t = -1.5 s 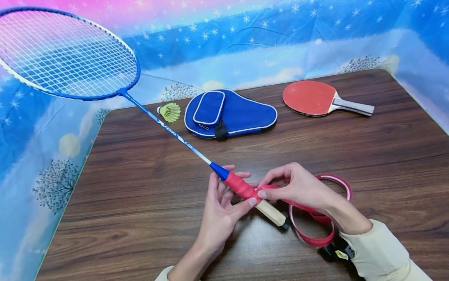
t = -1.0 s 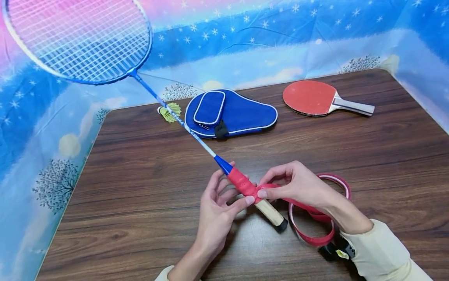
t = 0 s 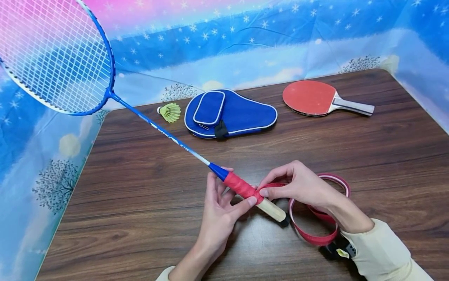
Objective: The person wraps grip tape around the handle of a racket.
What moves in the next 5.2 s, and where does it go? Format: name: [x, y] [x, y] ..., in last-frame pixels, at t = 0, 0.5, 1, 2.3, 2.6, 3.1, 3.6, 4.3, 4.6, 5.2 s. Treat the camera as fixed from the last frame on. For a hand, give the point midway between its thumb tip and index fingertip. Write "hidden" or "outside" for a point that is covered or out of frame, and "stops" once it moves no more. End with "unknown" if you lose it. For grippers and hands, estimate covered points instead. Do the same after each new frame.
blue and white badminton racket: [145, 118] [154, 112] [146, 121] [150, 115] [142, 114] [148, 101] [145, 111] [141, 106] [146, 107] [134, 115]

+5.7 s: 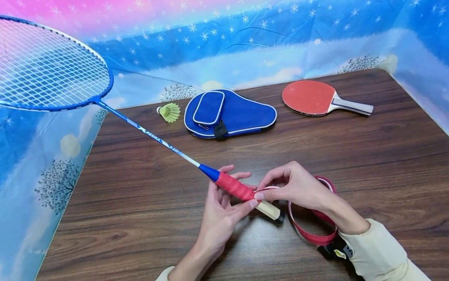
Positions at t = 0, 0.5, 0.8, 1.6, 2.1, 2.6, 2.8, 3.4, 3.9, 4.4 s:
blue and white badminton racket: [131, 123] [134, 108] [142, 105] [137, 110] [133, 113] [133, 108] [137, 111] [136, 110] [137, 108] [132, 124]
red grip tape: [314, 213] [313, 213] [312, 212] [312, 213] [312, 213] [295, 226] stops

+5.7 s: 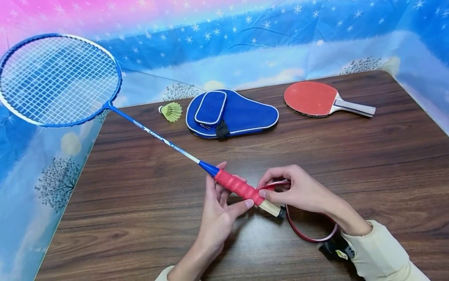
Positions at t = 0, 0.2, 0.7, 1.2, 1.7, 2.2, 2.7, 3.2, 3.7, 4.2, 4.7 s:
blue and white badminton racket: [140, 126] [138, 124] [143, 122] [140, 115] [134, 123] [123, 129] [123, 130] [133, 129] [127, 125] [136, 113] [146, 111]

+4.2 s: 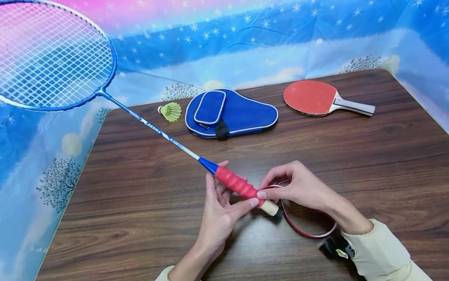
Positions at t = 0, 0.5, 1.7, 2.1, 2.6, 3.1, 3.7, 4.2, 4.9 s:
blue and white badminton racket: [135, 115] [145, 112] [153, 108] [149, 110] [150, 110] [151, 119] [141, 112] [132, 116] [136, 114]

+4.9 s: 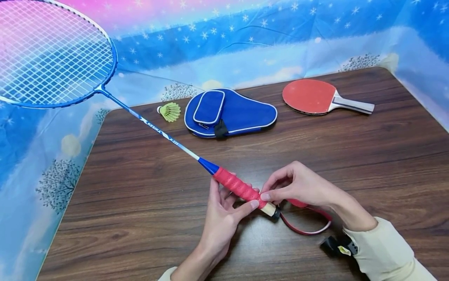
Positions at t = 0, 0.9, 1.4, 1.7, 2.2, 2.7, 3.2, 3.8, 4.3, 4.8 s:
blue and white badminton racket: [134, 113] [133, 115] [146, 115] [146, 114] [140, 106] [145, 110] [138, 101] [129, 98] [140, 105] [139, 113]
red grip tape: [290, 226] [289, 227] [289, 227] [290, 228] [288, 227] [288, 226] [286, 226] [285, 225] [291, 204] [290, 204]

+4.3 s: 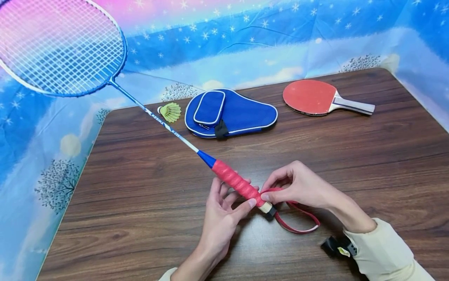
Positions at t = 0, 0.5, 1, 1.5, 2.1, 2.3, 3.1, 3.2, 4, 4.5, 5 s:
blue and white badminton racket: [140, 105] [139, 113] [131, 110] [132, 108] [125, 112] [126, 115] [139, 120] [138, 119] [139, 109] [131, 112] [136, 100]

